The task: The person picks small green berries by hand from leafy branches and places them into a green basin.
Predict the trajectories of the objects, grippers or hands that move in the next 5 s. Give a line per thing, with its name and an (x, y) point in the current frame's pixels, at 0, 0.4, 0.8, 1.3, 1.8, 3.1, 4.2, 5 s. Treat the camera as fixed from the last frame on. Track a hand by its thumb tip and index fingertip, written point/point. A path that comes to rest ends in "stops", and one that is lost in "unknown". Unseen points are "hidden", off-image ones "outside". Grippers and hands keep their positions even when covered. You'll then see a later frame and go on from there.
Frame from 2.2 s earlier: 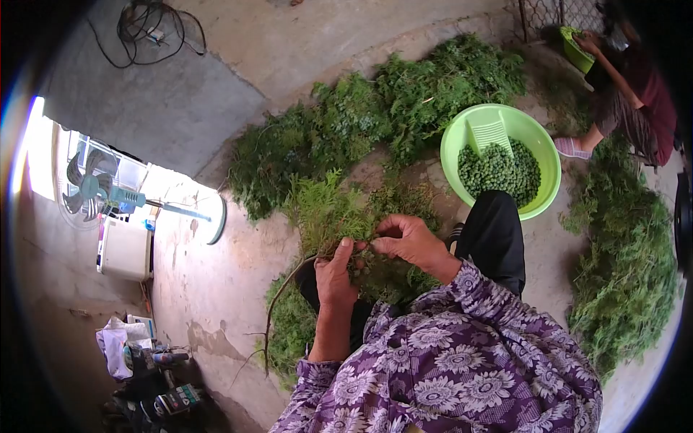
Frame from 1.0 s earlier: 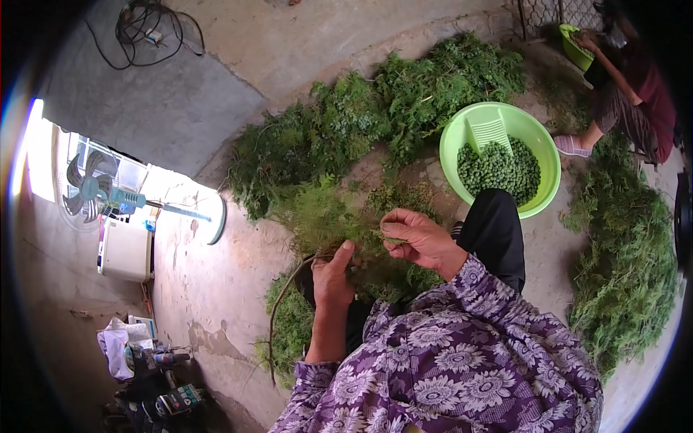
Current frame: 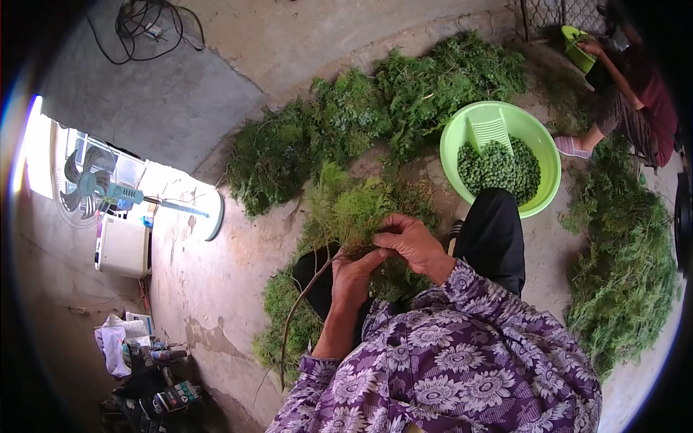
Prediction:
leafy cypress branch: (344, 225) (331, 230) (344, 229) (334, 231) (339, 233) (340, 228) (336, 231) (340, 223)
left hand: (380, 250)/(376, 238) (361, 249)/(359, 243) (380, 254)/(375, 241) (367, 252)/(366, 244) (365, 253)/(363, 249) (349, 244)/(356, 247) (336, 240)/(346, 239) (351, 243)/(354, 240)
right hand: (376, 237)/(378, 233) (384, 234)/(384, 227) (379, 237)/(381, 232) (384, 238)/(382, 235) (399, 232)/(396, 226) (387, 241)/(386, 230) (395, 242)/(398, 228) (382, 250)/(387, 237)

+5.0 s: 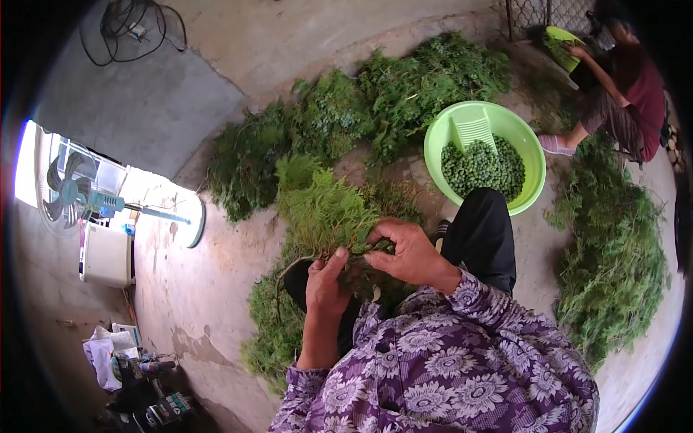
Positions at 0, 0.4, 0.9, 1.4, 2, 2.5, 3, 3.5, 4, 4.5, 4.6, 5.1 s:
leafy cypress branch: (327, 229) (333, 234) (329, 235) (334, 237) (329, 239) (332, 239) (328, 241) (330, 241) (322, 245) (330, 239) stops
left hand: (338, 249)/(341, 246) (340, 256)/(344, 251) (351, 252)/(352, 248) (351, 254)/(352, 249) (343, 253)/(346, 254) (347, 255)/(347, 256) (331, 254)/(334, 257) (337, 256)/(337, 257) (320, 256)/(325, 260) (329, 247)/(336, 249) (330, 248)/(339, 249) (338, 252)/(342, 252)
right hand: (371, 256)/(376, 243) (415, 194)/(413, 194) (379, 251)/(381, 242) (381, 249)/(380, 242) (395, 234)/(395, 226) (386, 247)/(388, 235) (394, 223)/(387, 225) (384, 241)/(380, 235) (462, 170)/(464, 159) (409, 222)/(402, 202) (388, 241)/(379, 219) (391, 229)/(397, 222)

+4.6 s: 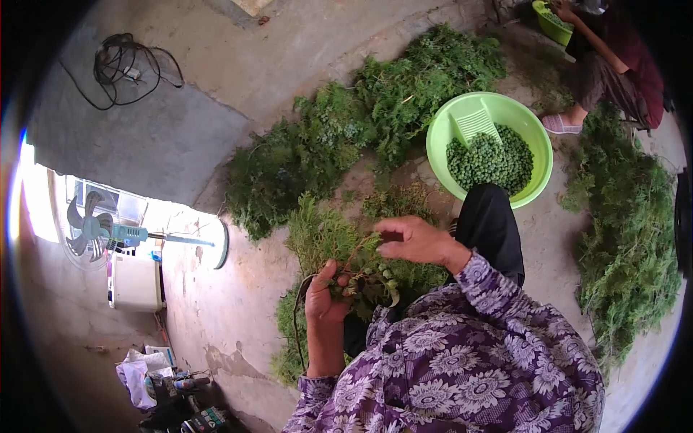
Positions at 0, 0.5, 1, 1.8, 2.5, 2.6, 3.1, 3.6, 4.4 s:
leafy cypress branch: (328, 252) (326, 251) (323, 257) (325, 256) (300, 246) (287, 252) (294, 254) (302, 250) (298, 255)
left hand: (329, 260)/(338, 261) (337, 264)/(342, 263) (320, 261)/(328, 262) (323, 262)/(329, 264) (306, 266)/(313, 269) (293, 266)/(301, 270) (299, 266)/(308, 258) (321, 258)/(336, 249) (305, 262)/(318, 254)
right hand: (382, 249)/(374, 229) (385, 238)/(390, 230) (380, 243)/(371, 237) (381, 255)/(368, 244) (382, 252)/(372, 241) (392, 238)/(385, 230) (477, 140)/(485, 123) (349, 282)/(351, 262) (369, 260)/(363, 259)

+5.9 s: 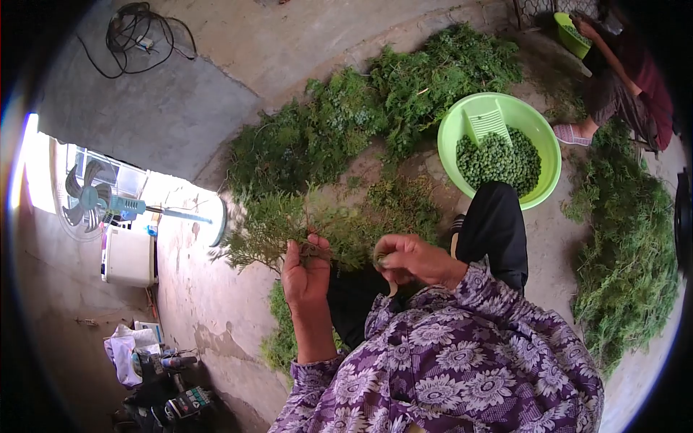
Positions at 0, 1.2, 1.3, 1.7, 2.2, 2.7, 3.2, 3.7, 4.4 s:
leafy cypress branch: (290, 234) (308, 232) (299, 231) (309, 230) (320, 226) (315, 218) (332, 219) (327, 228) (299, 232)
handful of small green berries: hidden hidden hidden (374, 248) (377, 243) (443, 172) (384, 231) (374, 241) hidden
left hand: (288, 242)/(300, 234) (320, 246)/(330, 238) (309, 247)/(318, 241) (321, 248)/(327, 249) (349, 247)/(344, 235) (341, 238)/(336, 231) (374, 240)/(366, 226) (362, 244)/(361, 239) (318, 237)/(323, 230)
right hand: (384, 262)/(380, 265) (370, 261)/(366, 241) (375, 263)/(371, 248) (382, 229)/(365, 238) (395, 208)/(365, 229) (478, 145)/(439, 157) (398, 202)/(376, 217) (380, 222)/(366, 226) (466, 142)/(473, 127)

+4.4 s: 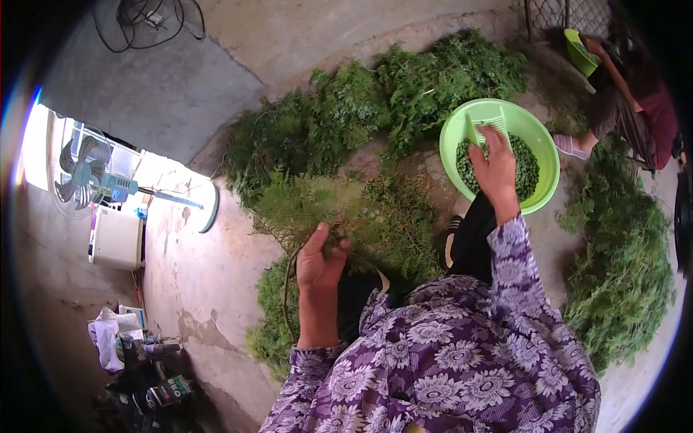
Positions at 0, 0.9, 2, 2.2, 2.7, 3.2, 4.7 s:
leafy cypress branch: (301, 219) (304, 211) (303, 213) (309, 214) (318, 212) stops
left hand: (321, 225)/(326, 218) (309, 213)/(323, 204) (298, 211)/(303, 207) (307, 213)/(310, 209) (316, 214)/(318, 210) (320, 213)/(320, 212) (344, 223)/(341, 222)
right hand: (477, 142)/(484, 128) (360, 254)/(356, 254) (368, 251)/(358, 251) (356, 250)/(349, 248) (360, 259)/(353, 250) (371, 278)/(369, 272) (374, 251)/(373, 254)

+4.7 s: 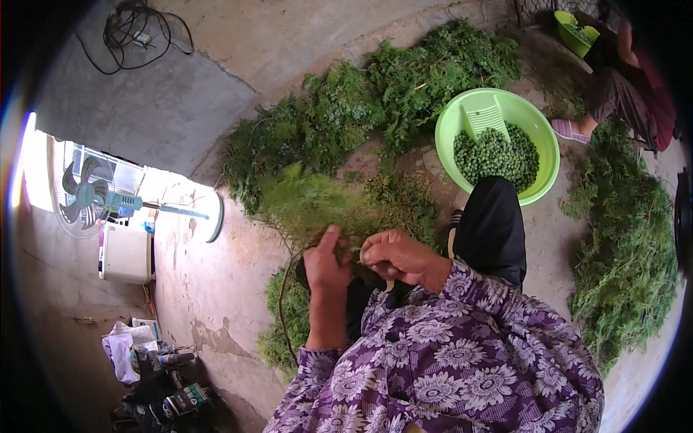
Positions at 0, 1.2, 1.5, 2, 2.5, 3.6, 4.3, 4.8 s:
leafy cypress branch: (307, 216) (315, 221) (306, 222) (312, 226) (321, 225) (319, 223) (321, 224) (299, 224)
left hand: (335, 228)/(333, 228) (326, 233)/(330, 231) (343, 240)/(344, 224) (353, 241)/(349, 236) (335, 236)/(340, 242) (348, 237)/(346, 235) (350, 236)/(350, 242) (336, 233)/(333, 240)
right hand: (365, 256)/(365, 258) (363, 240)/(352, 228) (365, 239)/(355, 227) (366, 242)/(357, 233) (386, 234)/(377, 225) (379, 234)/(365, 224) (367, 237)/(363, 231) (379, 237)/(373, 233)

